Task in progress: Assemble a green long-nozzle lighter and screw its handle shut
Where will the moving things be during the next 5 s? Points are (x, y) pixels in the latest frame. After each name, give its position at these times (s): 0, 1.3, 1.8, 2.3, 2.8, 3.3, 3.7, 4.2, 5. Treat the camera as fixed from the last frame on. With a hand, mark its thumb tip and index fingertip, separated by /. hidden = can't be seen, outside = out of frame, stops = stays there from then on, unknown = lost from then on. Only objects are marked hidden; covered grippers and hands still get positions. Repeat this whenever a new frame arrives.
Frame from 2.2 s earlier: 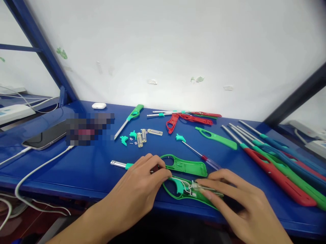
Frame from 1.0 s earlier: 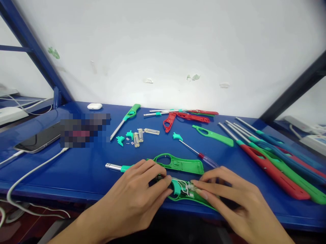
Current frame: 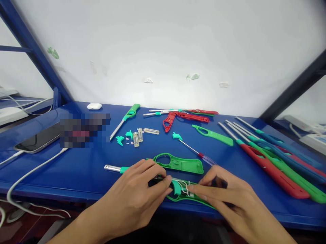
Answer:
green long-nozzle lighter: (176, 188) (174, 188) (174, 189) (174, 189) (174, 189) (174, 189) (174, 188) (171, 186) (168, 185)
clear fuel tank: (196, 190) (201, 187) (202, 189) (203, 189) (203, 189) (204, 189) (202, 186) (197, 184) (192, 185)
left hand: (166, 186)/(171, 188) (158, 180)/(172, 180) (162, 181)/(171, 183) (162, 180)/(170, 184) (161, 182)/(168, 183) (162, 185)/(171, 184) (162, 184)/(170, 183) (161, 195)/(163, 182) (154, 192)/(159, 183)
right hand: (200, 194)/(184, 185) (185, 200)/(177, 183) (186, 200)/(178, 186) (186, 200)/(179, 188) (187, 200)/(180, 189) (186, 200)/(179, 189) (186, 198)/(179, 188) (184, 195)/(174, 182) (194, 187)/(185, 186)

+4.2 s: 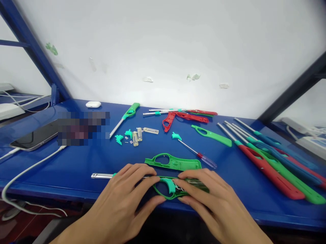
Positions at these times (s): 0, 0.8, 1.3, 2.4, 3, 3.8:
green long-nozzle lighter: (170, 186) (167, 185) (167, 184) (167, 185) (167, 184) (161, 186)
left hand: (160, 194)/(162, 181) (152, 191)/(158, 182) (153, 191)/(159, 182) (153, 191)/(159, 182) (152, 191)/(159, 183) (153, 194)/(155, 185)
right hand: (183, 195)/(173, 182) (193, 187)/(184, 185) (192, 190)/(182, 186) (195, 193)/(181, 189) (194, 192)/(181, 185) (198, 177)/(188, 167)

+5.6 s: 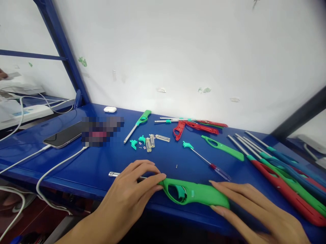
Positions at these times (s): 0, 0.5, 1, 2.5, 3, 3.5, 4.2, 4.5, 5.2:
green long-nozzle lighter: (179, 192) (179, 191) (178, 189) (177, 188) (176, 187) (177, 187) (177, 188) (177, 188) (176, 185)
green handle cover half: (195, 194) (194, 193) (192, 191) (194, 189) (191, 188) (192, 189) (191, 189) stops
left hand: (157, 182)/(167, 177) (155, 182)/(169, 176) (154, 181)/(168, 174) (154, 180)/(165, 173) (153, 179)/(165, 173) (152, 179)/(165, 175) (154, 180)/(168, 176) (153, 181)/(166, 176) (144, 180)/(166, 173)
right hand: (218, 209)/(213, 188) (216, 207)/(208, 188) (216, 205)/(208, 187) (217, 202)/(209, 184) (211, 197)/(204, 181) (214, 198)/(207, 182) (212, 200)/(204, 184) (211, 198)/(202, 184) (201, 195)/(194, 179)

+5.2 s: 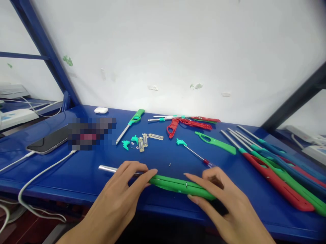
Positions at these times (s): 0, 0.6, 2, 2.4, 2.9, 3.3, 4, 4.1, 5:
green long-nozzle lighter: (168, 184) (168, 187) (168, 188) (169, 188) (168, 190) (169, 191) (173, 185) stops
green handle cover half: (181, 188) (180, 192) (179, 194) (179, 195) (179, 196) (179, 197) (185, 197) (186, 194) (186, 193)
left hand: (135, 182)/(157, 173) (153, 187)/(164, 176) unknown
right hand: (193, 192)/(186, 177) (188, 196)/(184, 188) (186, 200)/(183, 190) (185, 199)/(182, 189) (187, 199)/(182, 188) (190, 199)/(183, 189) (188, 197)/(186, 182) (191, 196)/(187, 184) (193, 200)/(189, 185)

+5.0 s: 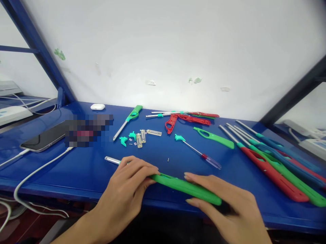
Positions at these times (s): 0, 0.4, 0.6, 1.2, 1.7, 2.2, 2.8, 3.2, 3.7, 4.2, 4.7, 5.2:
green long-nozzle lighter: (171, 182) (170, 178) (173, 174) (173, 175) (174, 176) (178, 191) (178, 195) (180, 191) (177, 186) (166, 180) (163, 186) (158, 176)
green handle cover half: (184, 188) (184, 183) (188, 175) (189, 175) (191, 176) (193, 192) (194, 196) (195, 193) (192, 188) (178, 180) (177, 183) hidden
left hand: (150, 173)/(161, 175) (152, 173)/(160, 168) (151, 173)/(158, 162) (149, 174)/(159, 164) (139, 174)/(147, 167) (137, 185)/(155, 174) (143, 187)/(158, 179) (148, 182)/(162, 176) (150, 177)/(164, 168) (142, 176)/(157, 165) (150, 184)/(155, 183) (141, 175)/(154, 163)
right hand: (191, 194)/(187, 179) (198, 189)/(192, 179) (206, 181)/(200, 176) (200, 179)/(198, 174) (204, 178)/(201, 174) (194, 192)/(194, 179) (194, 201)/(187, 183) (194, 198)/(187, 179) (189, 194)/(182, 178) (192, 182)/(187, 172) (191, 185)/(186, 181) (187, 184)/(183, 169)

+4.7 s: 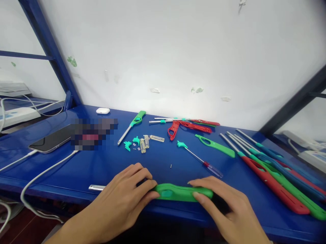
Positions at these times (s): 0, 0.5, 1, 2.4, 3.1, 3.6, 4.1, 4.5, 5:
green long-nozzle lighter: (167, 192) (162, 182) (167, 189) (186, 175) (173, 183) (163, 179) stops
red and clear handled screwdriver: (204, 163) (204, 163) (204, 163) (204, 163) (204, 163) (205, 164) (199, 175) (200, 172) (203, 171)
left hand: (155, 190)/(159, 189) (146, 180)/(158, 169) (160, 187)/(175, 171) (183, 197)/(189, 198) (142, 181)/(163, 186) (153, 182)/(154, 186) (162, 167)/(172, 160) (163, 166)/(170, 161) (165, 167)/(171, 162)
right hand: (194, 192)/(189, 188) (190, 191)/(186, 175) (176, 202)/(163, 182) (192, 183)/(190, 153) (197, 185)/(189, 167) (212, 171)/(209, 167) (209, 176)/(202, 172) (209, 176)/(202, 171) (212, 176)/(206, 170)

